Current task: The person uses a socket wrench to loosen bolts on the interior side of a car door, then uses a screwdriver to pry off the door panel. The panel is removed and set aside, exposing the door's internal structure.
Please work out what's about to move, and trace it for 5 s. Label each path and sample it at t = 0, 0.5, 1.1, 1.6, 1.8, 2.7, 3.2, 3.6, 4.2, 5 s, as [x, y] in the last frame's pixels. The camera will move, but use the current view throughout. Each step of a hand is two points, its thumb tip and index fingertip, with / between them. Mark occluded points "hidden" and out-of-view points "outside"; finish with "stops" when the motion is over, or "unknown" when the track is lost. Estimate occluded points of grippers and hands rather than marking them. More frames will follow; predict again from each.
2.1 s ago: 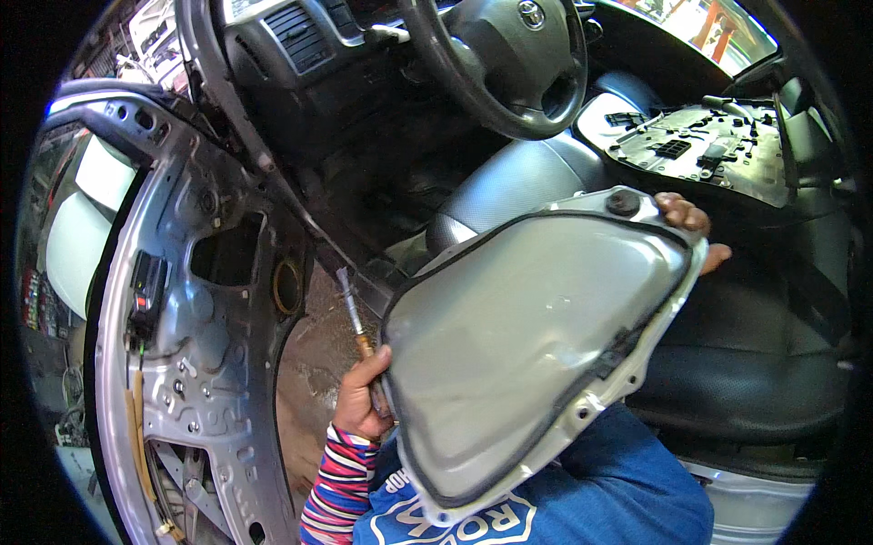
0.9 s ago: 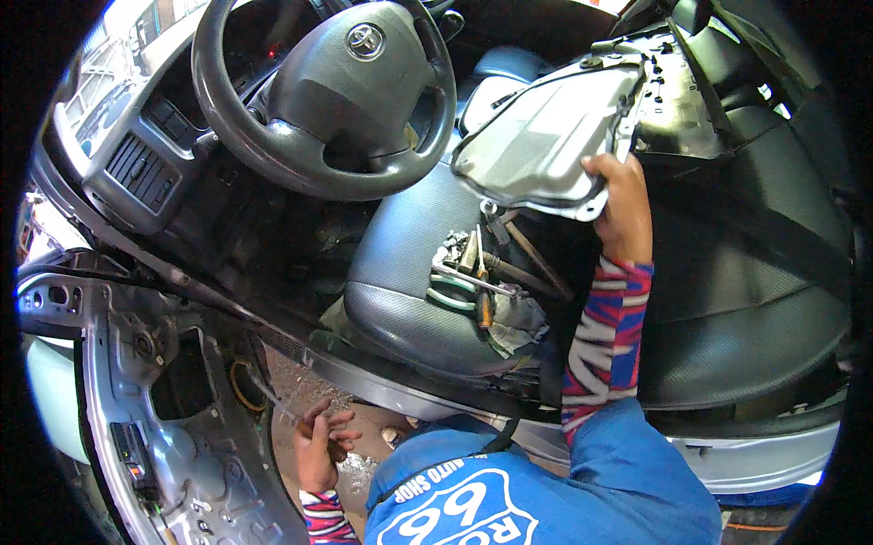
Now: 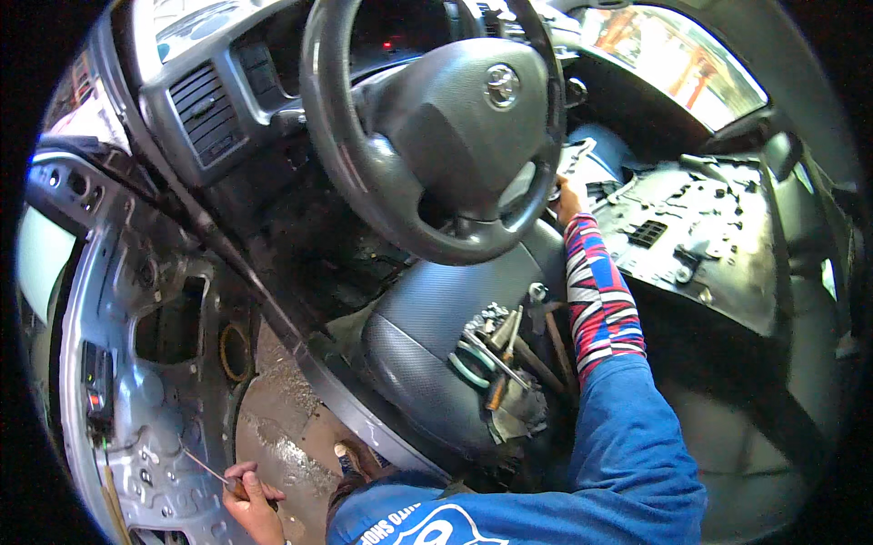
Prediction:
bent pry screwdriver with amber handle: [225, 480] [240, 501] outside outside hidden outside outside outside outside outside
silver car door with exposed inner frame: [147, 429] [147, 429] [147, 429] [147, 429] hidden [144, 497] [142, 521] [137, 523] [142, 517] [154, 506]
left hand: [246, 470]/[254, 468] [259, 488]/[270, 489] [197, 544]/[194, 543] outside/[157, 541] outside/[158, 541] outside outside outside outside outside
right hand: [555, 173]/[551, 174] [531, 184]/[528, 188] [502, 194]/[509, 192] [242, 487]/[218, 457] outside/[161, 512] [200, 501]/[168, 469] [135, 477]/[104, 424] [127, 480]/[84, 425] [136, 468]/[83, 427] [141, 457]/[89, 423]

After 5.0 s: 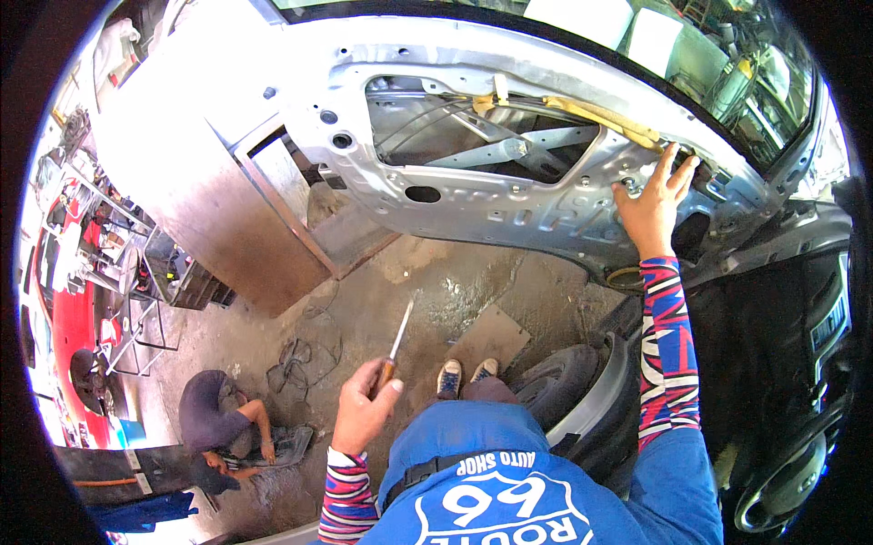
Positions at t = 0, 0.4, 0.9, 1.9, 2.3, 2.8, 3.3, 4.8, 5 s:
bent pry screwdriver with amber handle: [391, 356] [385, 337] [499, 188] [467, 185] [476, 206] [580, 245] [577, 235] [597, 220] [596, 220]
silver car door with exposed inner frame: [580, 177] [597, 180] [606, 172] [597, 176] [608, 177] stops
left hand: [393, 381]/[391, 367] [406, 350]/[388, 358] [503, 202]/[478, 191] [481, 192]/[466, 181] [498, 208]/[484, 198] [572, 261]/[578, 238] [565, 249]/[578, 233] [582, 224]/[591, 218] [579, 221]/[590, 217]
right hand: [621, 184]/[677, 144] [623, 196]/[669, 150] [639, 199]/[668, 150] [596, 226]/[592, 234] [590, 228]/[586, 236] [586, 233]/[589, 236] [581, 232]/[582, 238] [589, 234]/[588, 239] [588, 236]/[587, 240]

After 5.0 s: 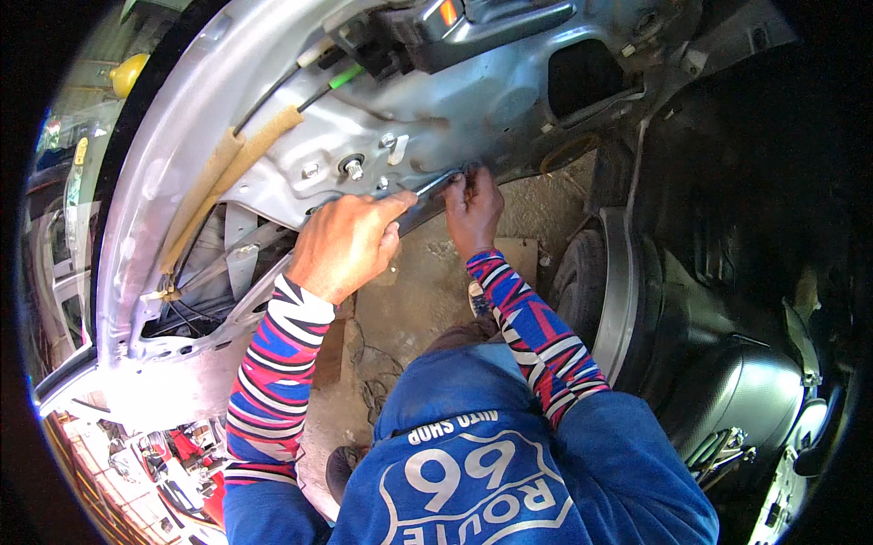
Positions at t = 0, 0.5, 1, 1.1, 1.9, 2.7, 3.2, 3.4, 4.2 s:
bent pry screwdriver with amber handle: [415, 196] [416, 197] [424, 229] [432, 226] [419, 195] [427, 187] [415, 199] [422, 191] [291, 261]
left hand: [388, 229]/[404, 201] [391, 233]/[408, 200] [419, 277]/[418, 231] [427, 274]/[427, 228] [386, 234]/[410, 200] [391, 227]/[412, 194] [399, 228]/[418, 192] [390, 230]/[411, 197] [296, 287]/[285, 266]
right hand: [456, 178]/[463, 179] [467, 163]/[463, 172] [468, 164]/[464, 176] [469, 164]/[464, 175] [464, 170]/[458, 181] [467, 174]/[458, 183] [464, 160]/[460, 176] stops

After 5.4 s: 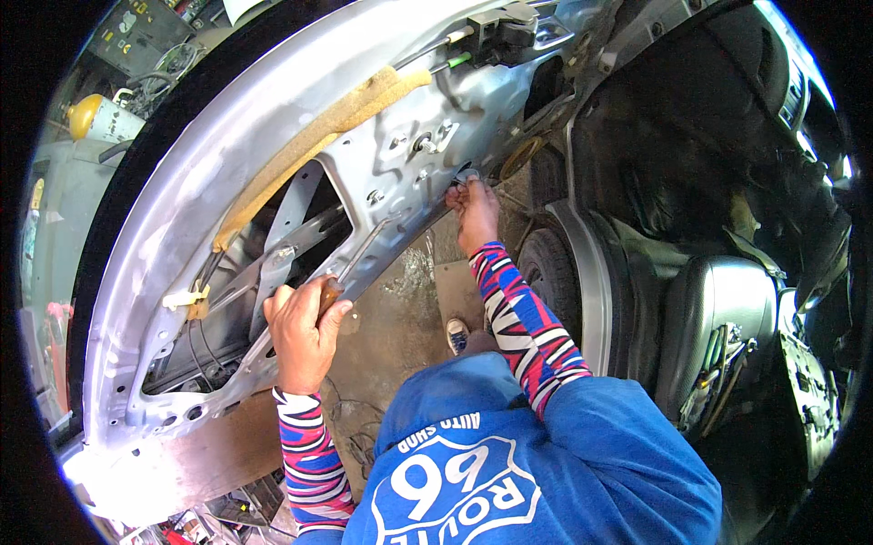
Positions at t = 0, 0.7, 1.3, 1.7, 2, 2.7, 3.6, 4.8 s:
bent pry screwdriver with amber handle: [340, 279] [304, 270] [312, 263] [297, 265] [309, 267] [539, 306] [725, 349] hidden
small round gray plug: [465, 177] [462, 280] [748, 320] [749, 323] hidden hidden hidden hidden
left hand: [350, 303]/[328, 280] [327, 280]/[303, 270] [342, 269]/[318, 275] [328, 268]/[305, 273] [342, 267]/[320, 271] [475, 329]/[457, 301] [325, 296]/[285, 277] [323, 284]/[279, 271]
right hand: [471, 176]/[462, 179] [460, 286]/[461, 291] [746, 322]/[739, 329] [747, 320]/[748, 329] [752, 309]/[753, 320] [572, 280]/[557, 287] [736, 346]/[739, 340] [736, 324]/[745, 318]

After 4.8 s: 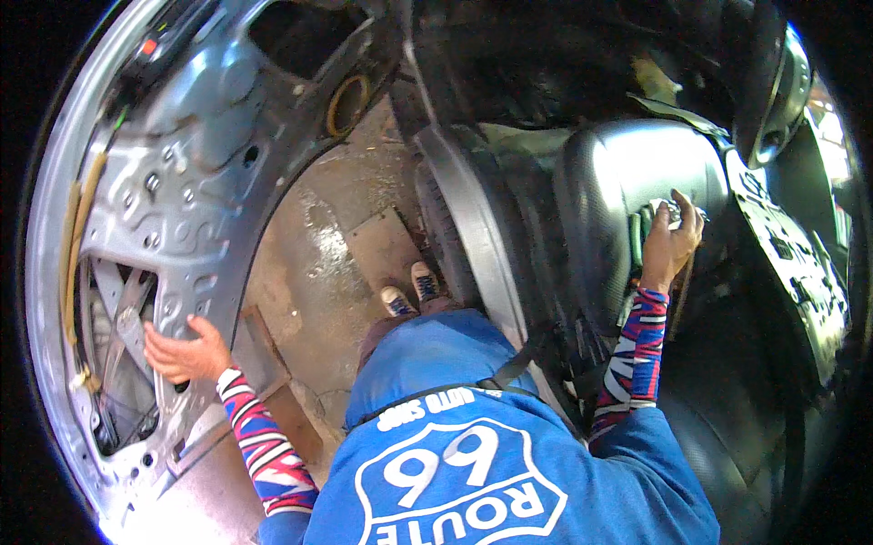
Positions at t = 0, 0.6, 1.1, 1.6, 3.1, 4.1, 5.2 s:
left hand: [185, 316]/[147, 322] [194, 314]/[149, 318] [201, 317]/[151, 318] [205, 323]/[155, 321] [206, 312]/[154, 315] [198, 321]/[150, 323] [171, 353]/[145, 355]
right hand: [666, 207]/[676, 196] [582, 186]/[584, 170] [510, 219]/[511, 208] [425, 318]/[437, 312] [446, 323]/[463, 324] [406, 319]/[418, 308] [678, 289]/[681, 288]

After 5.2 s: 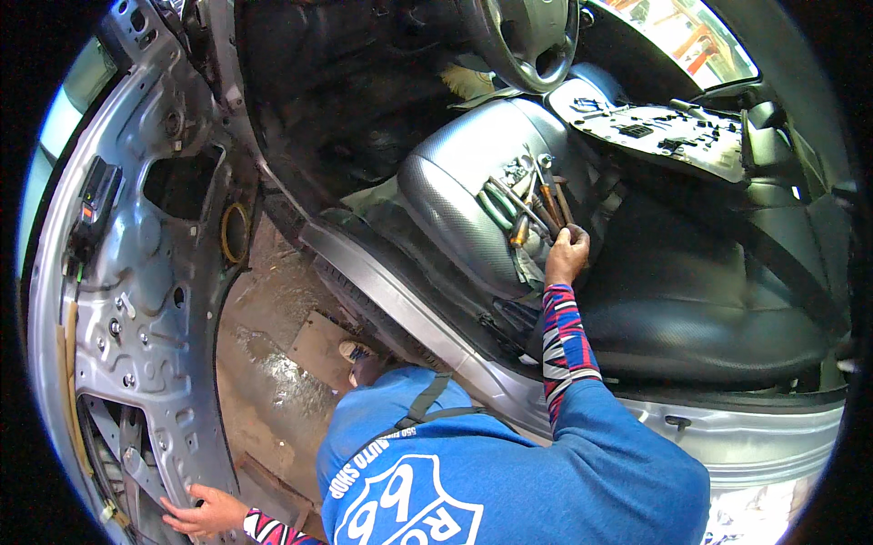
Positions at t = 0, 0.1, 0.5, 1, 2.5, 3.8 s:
ratchet socket wrench: [552, 193] [553, 194] [553, 191] [551, 181] [302, 393] [234, 416]
left hand: [181, 489]/[159, 495] [184, 488]/[159, 493] [186, 492]/[158, 495] [172, 472]/[149, 485] [285, 396]/[276, 380] [212, 420]/[211, 417]
right hand: [567, 229]/[570, 227] [566, 222]/[569, 221] [562, 204]/[561, 203] [550, 164]/[561, 161] [291, 393]/[280, 394] [224, 403]/[237, 420]

